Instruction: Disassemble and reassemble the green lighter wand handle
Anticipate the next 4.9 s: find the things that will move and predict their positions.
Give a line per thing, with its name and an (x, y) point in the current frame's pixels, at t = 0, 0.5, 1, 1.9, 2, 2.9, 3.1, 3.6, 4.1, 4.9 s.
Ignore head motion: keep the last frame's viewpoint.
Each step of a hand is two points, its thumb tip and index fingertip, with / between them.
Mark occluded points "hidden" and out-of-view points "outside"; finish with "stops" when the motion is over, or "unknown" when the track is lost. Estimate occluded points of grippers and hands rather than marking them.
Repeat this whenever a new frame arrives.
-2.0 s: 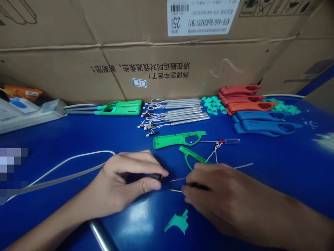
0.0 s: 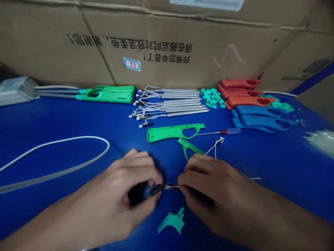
black plastic nozzle insert: (156, 190) (152, 188) (154, 188) (153, 180) (153, 179) (152, 178) (152, 178) (151, 178) (153, 182) (157, 174)
thin clear gas tube with brass tip: (253, 178) (244, 176) (240, 176) (243, 171) (243, 172) (243, 172) (243, 170) (239, 170) (238, 170) (249, 168)
left hand: (155, 188)/(160, 195) (153, 188)/(160, 193) (156, 187)/(161, 193) (154, 180)/(162, 186) (155, 179)/(162, 185) (156, 177)/(162, 181) (157, 178)/(164, 182) (156, 179)/(164, 184) (155, 185)/(163, 191) (162, 180)/(178, 170)
right hand: (186, 186)/(182, 195) (184, 193)/(178, 197) (183, 192)/(172, 196) (186, 185)/(172, 186) (187, 185)/(172, 186) (186, 185)/(169, 184) (186, 187)/(166, 182) (188, 188)/(169, 187) (191, 191)/(169, 192) (188, 188)/(180, 188)

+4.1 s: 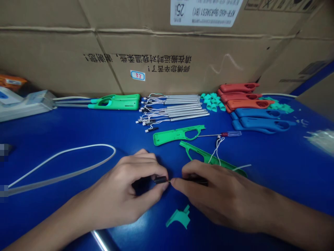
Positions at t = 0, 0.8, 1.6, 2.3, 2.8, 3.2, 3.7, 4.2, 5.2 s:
black plastic nozzle insert: (161, 180) (165, 171) (165, 171) (166, 176) (166, 175) (166, 175) (167, 175) (167, 176) (172, 183)
thin clear gas tube with brass tip: (239, 168) (249, 165) (248, 165) (245, 165) (244, 166) (245, 166) (245, 165) (244, 166) (241, 168)
left hand: (163, 182)/(170, 188) (169, 177)/(183, 168) (166, 175)/(169, 170) (166, 179)/(172, 173) (165, 181)/(171, 174) (166, 180)/(171, 174) (170, 178)/(172, 173) (172, 180)/(172, 175) (181, 185)/(176, 191)
right hand: (195, 188)/(175, 189) (193, 184)/(186, 185) (194, 187)/(188, 189) (201, 183)/(186, 190) (197, 184)/(181, 186) (196, 188)/(178, 184) (198, 185)/(183, 182) (198, 183)/(187, 189) (193, 191)/(183, 198)

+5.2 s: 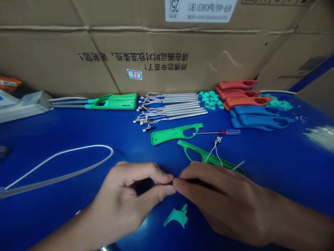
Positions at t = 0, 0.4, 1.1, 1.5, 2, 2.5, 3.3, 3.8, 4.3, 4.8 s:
black plastic nozzle insert: (168, 183) (167, 180) (169, 186) (163, 180) (166, 189) (167, 191) (162, 190) (163, 190) (159, 186) (160, 187)
thin clear gas tube with brass tip: (237, 166) (240, 163) (236, 165) (236, 160) (233, 162) (230, 165) (232, 164) (231, 164) (173, 185) (173, 185)
left hand: (177, 185)/(172, 190) (165, 188)/(172, 181) (168, 190)/(177, 197) (163, 183)/(171, 187) (166, 192)/(174, 201) (166, 194)/(176, 202) (168, 195)/(173, 200) (169, 193)/(176, 198) (165, 190)/(168, 194) (166, 191)/(172, 193)
right hand: (189, 191)/(180, 197) (192, 190)/(179, 188) (191, 196)/(179, 198) (192, 185)/(184, 186) unknown

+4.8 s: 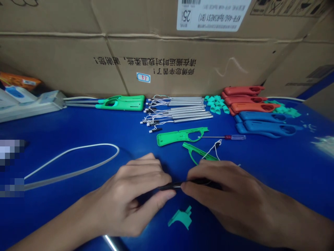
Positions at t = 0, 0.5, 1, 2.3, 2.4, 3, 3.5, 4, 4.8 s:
black plastic nozzle insert: (166, 187) (166, 184) (158, 171) (165, 180) (165, 180) (168, 181) (170, 185) stops
thin clear gas tube with brass tip: (178, 185) (181, 183) (184, 168) (185, 174) (185, 176) (230, 158) (232, 159) (230, 161) (235, 164)
left hand: (172, 191)/(178, 194) (170, 188)/(178, 188) (163, 176)/(172, 173) (170, 185)/(181, 180) (170, 184)/(180, 180) (171, 187)/(181, 184) (172, 190)/(182, 187) (175, 192)/(186, 191) (176, 191)/(186, 192)
right hand: (208, 189)/(184, 190) (200, 187)/(185, 182) (204, 170)/(200, 178) (202, 176)/(187, 178) (203, 175)/(190, 179) (194, 185)/(185, 184) (191, 187)/(186, 190) (190, 191)/(183, 193) (189, 190)/(181, 191)

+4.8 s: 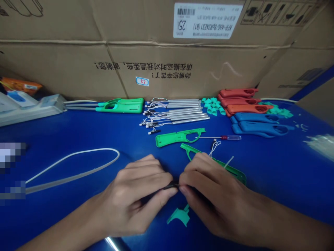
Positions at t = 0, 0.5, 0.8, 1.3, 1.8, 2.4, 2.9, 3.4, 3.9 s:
black plastic nozzle insert: (170, 185) (169, 183) (157, 175) (171, 174) (160, 174) (170, 181) (167, 182) (168, 189) (171, 179)
thin clear gas tube with brass tip: (229, 162) (230, 162) (182, 172) (181, 171) (182, 169) (185, 177) (186, 178) (188, 184) (191, 168)
black piezo igniter with white wires: (217, 144) (217, 144) (217, 144) hidden hidden hidden (208, 173) (214, 176) (206, 163)
left hand: (174, 189)/(183, 189) (172, 187)/(180, 188) (163, 177)/(171, 178) (169, 177)/(182, 176) (166, 176)/(173, 171) (168, 181)/(172, 186) (161, 184)/(170, 180) (165, 189)/(167, 194) (165, 183)/(163, 189)
right hand: (187, 188)/(179, 190) (187, 187)/(181, 187) (194, 178)/(186, 174) (191, 177)/(184, 171) (199, 171)/(187, 173) (194, 180)/(180, 175) (196, 180)/(178, 167) (198, 185)/(181, 164) (213, 167)/(192, 142)

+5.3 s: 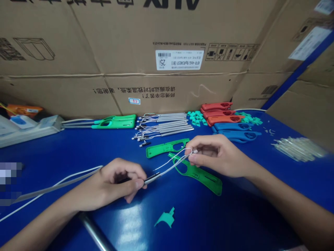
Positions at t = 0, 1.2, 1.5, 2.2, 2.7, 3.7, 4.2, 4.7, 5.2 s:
black plastic nozzle insert: (150, 179) (149, 180) (150, 180) (149, 199) stops
thin clear gas tube with brass tip: (171, 168) (171, 168) (172, 169) (178, 192) (170, 209) stops
black piezo igniter with white wires: (193, 152) (188, 155) (189, 156) (181, 159) (176, 165) (173, 173) (173, 173) (173, 168) (174, 165)
left hand: (145, 182)/(144, 190) (144, 183)/(144, 190) (145, 183)/(145, 190) (146, 192)/(154, 194) (154, 171)/(156, 175) (149, 177)/(154, 181) (147, 176)/(151, 182) (143, 179)/(149, 182) (144, 184)/(150, 191)
right hand: (188, 160)/(188, 159) (191, 152)/(186, 154) (190, 153)/(190, 155) (182, 154)/(180, 157) (174, 160)/(173, 164) (178, 171)/(170, 170) (176, 173)/(171, 173) (176, 168)/(172, 169) (172, 164)/(173, 167)

